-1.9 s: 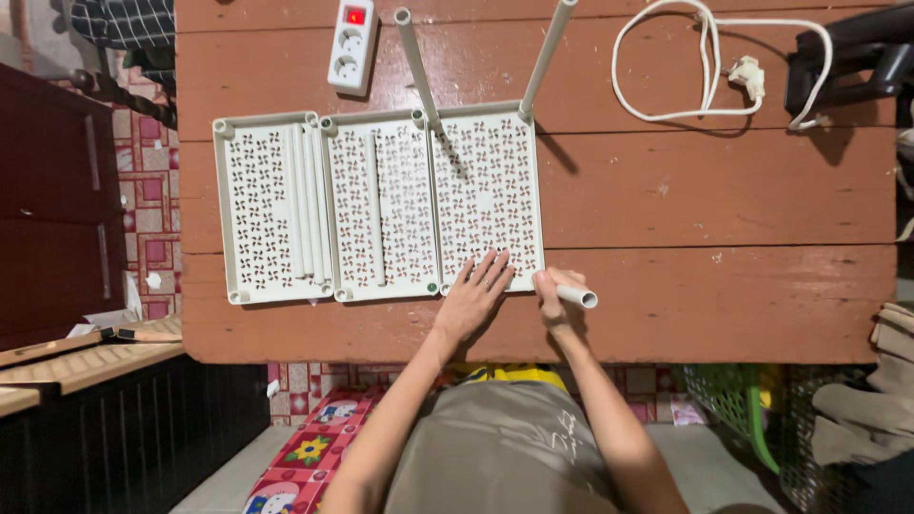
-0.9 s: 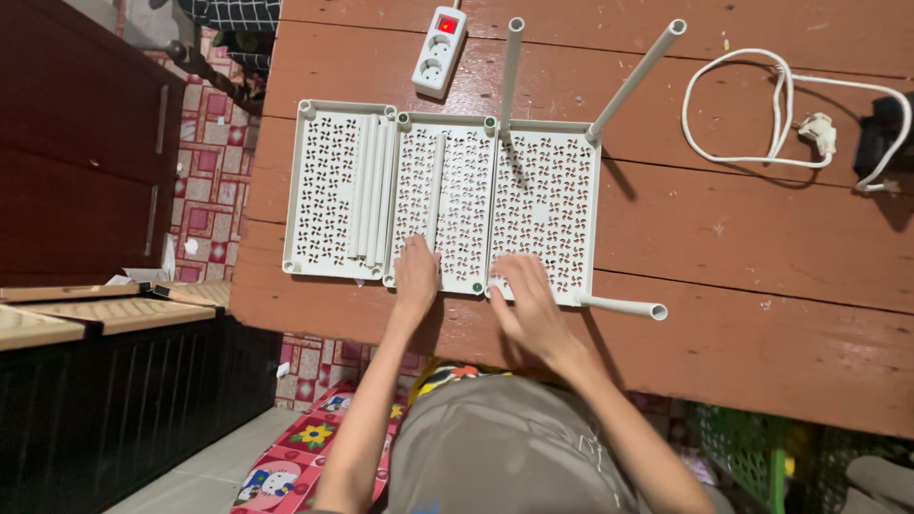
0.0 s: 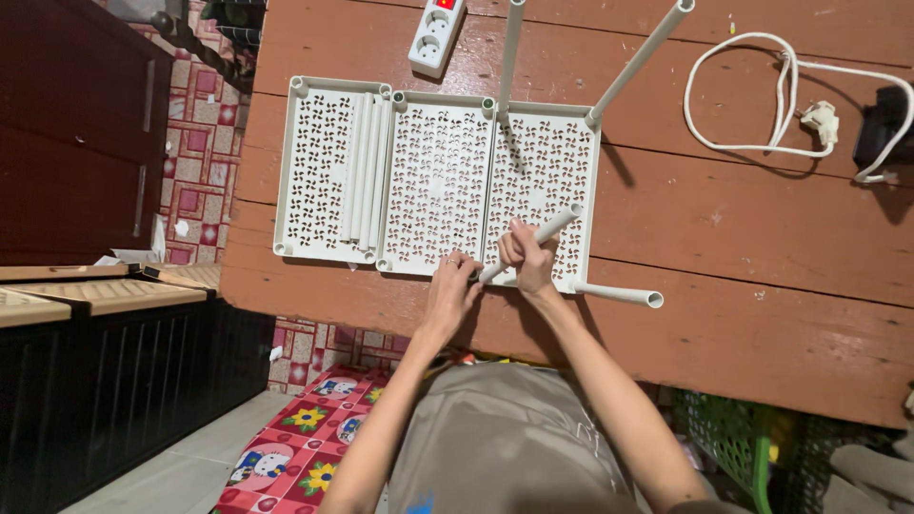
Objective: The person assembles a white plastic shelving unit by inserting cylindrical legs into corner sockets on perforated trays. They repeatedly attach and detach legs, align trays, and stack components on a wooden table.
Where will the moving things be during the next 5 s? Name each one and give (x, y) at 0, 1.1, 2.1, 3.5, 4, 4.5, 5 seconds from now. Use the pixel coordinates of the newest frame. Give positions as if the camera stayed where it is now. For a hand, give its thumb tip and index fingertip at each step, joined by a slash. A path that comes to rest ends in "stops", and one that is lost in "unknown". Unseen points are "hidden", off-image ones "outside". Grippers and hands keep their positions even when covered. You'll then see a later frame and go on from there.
white perforated tray: (333, 171) (333, 171) (333, 171) (333, 171) (325, 187) (320, 120) (561, 172)
white plastic leg tube: (528, 243) (492, 279) (468, 274) (468, 274) (468, 274) hidden hidden
bunch of white leg tubes: (366, 171) (366, 171) (343, 171) (393, 179) stops
left hand: (478, 285)/(479, 267) (455, 281)/(453, 259) (359, 224)/(318, 197) (328, 218)/(318, 198) (257, 222)/(255, 228) (230, 196)/(253, 199) (448, 233)/(454, 220)
right hand: (516, 220)/(524, 256) (469, 265)/(472, 280) (420, 301)/(419, 293) (401, 232)/(417, 186) (393, 239)/(404, 194) (407, 400)/(392, 335) (754, 13)/outside

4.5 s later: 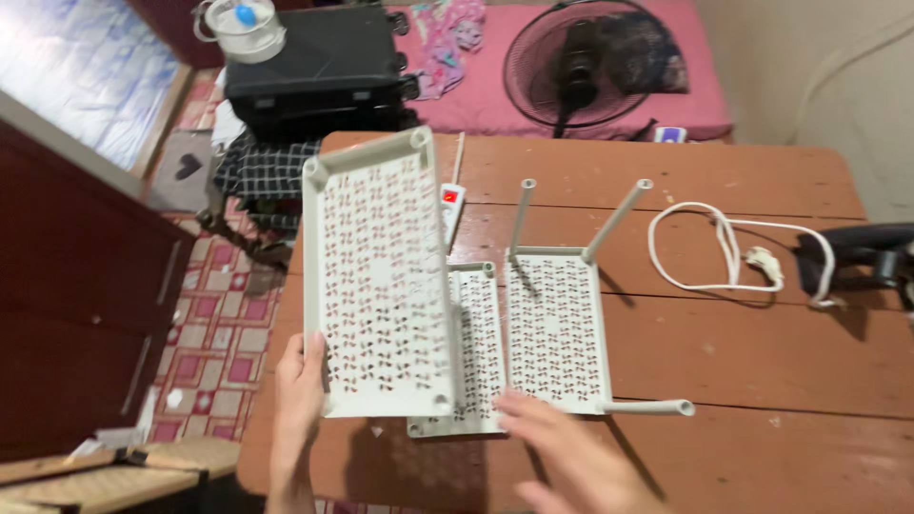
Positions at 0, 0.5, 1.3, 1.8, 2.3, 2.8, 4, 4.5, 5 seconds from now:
white perforated tray: (380, 274) (579, 299) (568, 303) (577, 300) (548, 307) (557, 317) (549, 314) stops
left hand: (317, 336)/(330, 339) (514, 346)/(513, 337) (539, 331)/(531, 323) (549, 338)/(532, 336) (582, 205)/(561, 169) (629, 177)/(610, 187) (606, 182)/(594, 185) (597, 185)/(591, 186) (602, 192)/(586, 175)
right hand: (524, 485)/(506, 421) (693, 189)/(679, 177) (640, 179)/(624, 185) (644, 175)/(629, 184) (642, 181)/(631, 183) (646, 180)/(634, 188) (628, 202)/(625, 181) (630, 200)/(623, 179) (599, 125)/(608, 89)

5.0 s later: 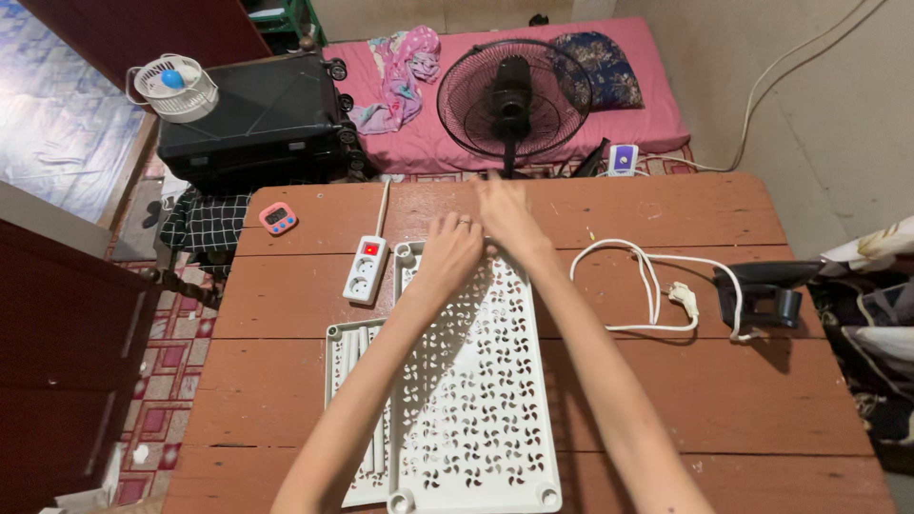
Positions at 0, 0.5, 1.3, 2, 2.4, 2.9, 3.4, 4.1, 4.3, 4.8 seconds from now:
white perforated tray: (470, 374) (489, 374) (491, 371) (486, 371) (494, 369) (495, 374) (489, 368) (475, 359) stops
left hand: (493, 248)/(476, 231) (414, 276)/(418, 260) (413, 272)/(417, 255) (407, 274)/(408, 254) (405, 280)/(409, 258) (408, 281)/(410, 259) (404, 273)/(404, 255) (423, 513)/(435, 485) (434, 506)/(444, 482) (430, 502)/(438, 482)
right hand: (480, 182)/(485, 145) (416, 236)/(437, 243) (400, 243)/(434, 261) (391, 253)/(418, 249) (339, 198)/(362, 187) (370, 246)/(389, 246) (383, 243)/(414, 248) outside/(428, 507) (477, 513)/(439, 496) outside/(433, 506)

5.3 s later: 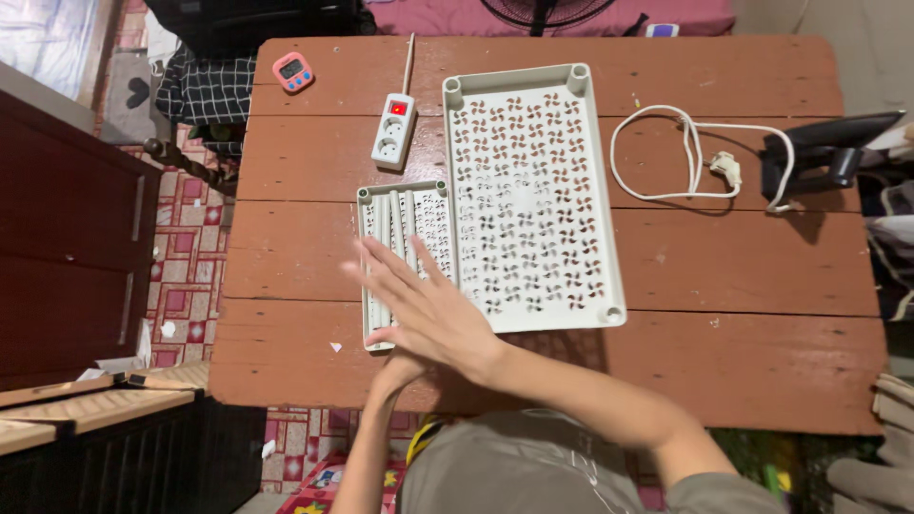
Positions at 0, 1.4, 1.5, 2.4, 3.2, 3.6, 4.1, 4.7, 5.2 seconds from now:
white perforated tray: hidden hidden hidden hidden (570, 263) (506, 263) stops
white perforated tray with green sockets: (406, 243) (406, 243) (406, 243) (406, 243) (406, 243) (406, 243) (406, 243) (390, 283) (347, 318)
white perforated tray: (528, 200) (547, 194) (546, 191) (538, 199) (569, 180) (542, 185) stops
white plastic leg tube: hidden hidden hidden hidden (637, 258) (608, 277) stops
bunch of white leg tubes: (390, 236) (390, 236) (390, 236) (390, 236) (390, 236) (390, 236) (374, 253) (384, 260) (215, 235)
left hand: (449, 344)/(451, 322) (557, 331)/(572, 314) (556, 328)/(573, 311) (474, 299)/(465, 268) (407, 148)/(409, 143) (346, 267)/(340, 262) (400, 295)/(352, 262) (389, 300)/(365, 286) (246, 276)/(226, 274)
right hand: (357, 339)/(339, 254) (693, 307)/(665, 254) (710, 302)/(699, 229) (602, 257)/(612, 222) (505, 247)/(492, 236) (482, 259)/(473, 252) (408, 317)/(413, 293) (429, 321)/(435, 307) (413, 304)/(405, 286)

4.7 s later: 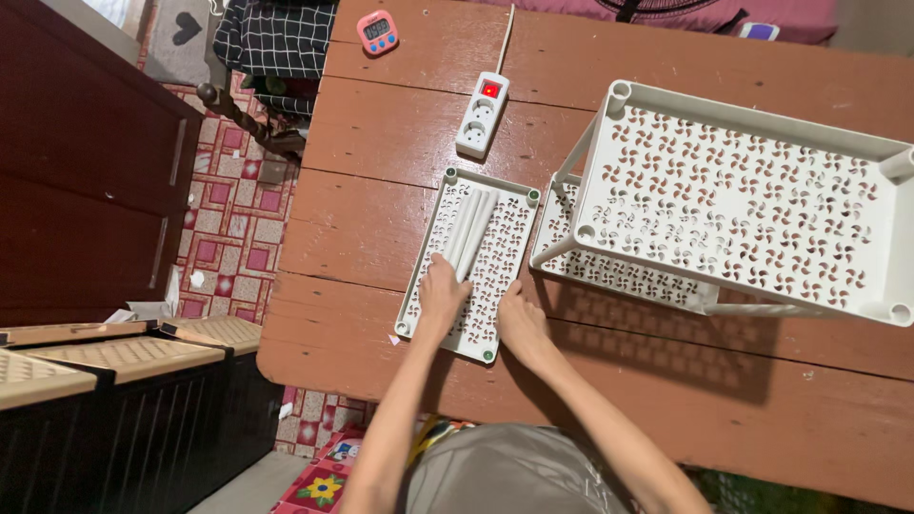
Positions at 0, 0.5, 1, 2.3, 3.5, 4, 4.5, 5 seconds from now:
white perforated tray with green sockets: (470, 266) (449, 305) (513, 336) (457, 280) stops
white perforated tray: (743, 204) (743, 204) (743, 204) (743, 204) (729, 192) (718, 180) (722, 180) (725, 194)
bunch of white leg tubes: (466, 240) (310, 195) (419, 194) (469, 258) (518, 270) stops
white plastic leg tube: hidden hidden hidden (541, 226) outside outside outside outside
white plastic leg tube: hidden hidden hidden hidden (545, 281) (545, 281) (545, 281) (483, 293)
left hand: (464, 282)/(440, 264) (334, 243)/(313, 238) (400, 243)/(415, 241) (484, 301)/(483, 283) (789, 285)/(839, 255) (795, 270)/(838, 250) (811, 276)/(849, 254) (488, 290)/(476, 275)
right hand: (507, 311)/(515, 297) (524, 300)/(518, 281) (598, 324)/(587, 310) (501, 274)/(502, 266) outside outside outside (635, 333)/(651, 324)

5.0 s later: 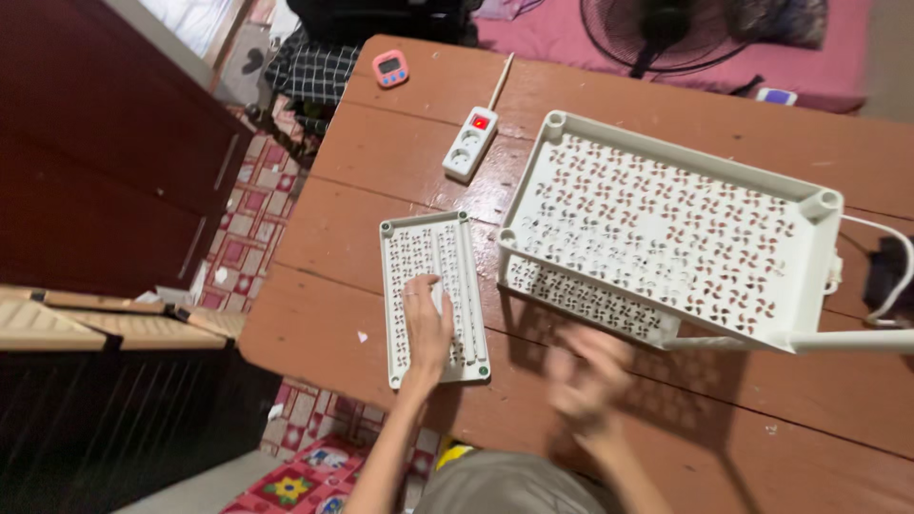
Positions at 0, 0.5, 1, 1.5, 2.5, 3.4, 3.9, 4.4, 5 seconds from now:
white plastic leg tube: (437, 297) (422, 288) (611, 348) outside outside outside outside outside outside
left hand: (446, 297)/(436, 281) (439, 315)/(429, 314) (556, 306)/(557, 289) (740, 311)/(761, 280) (756, 287)/(739, 221) (747, 288)/(733, 227) (749, 284)/(737, 228) (686, 315)/(680, 256) (530, 306)/(534, 303)
right hand: (564, 349)/(573, 339) (453, 342)/(454, 327) (567, 316)/(570, 304) outside (906, 109)/(901, 166) outside outside/(878, 157) (896, 162)/(886, 164) outside

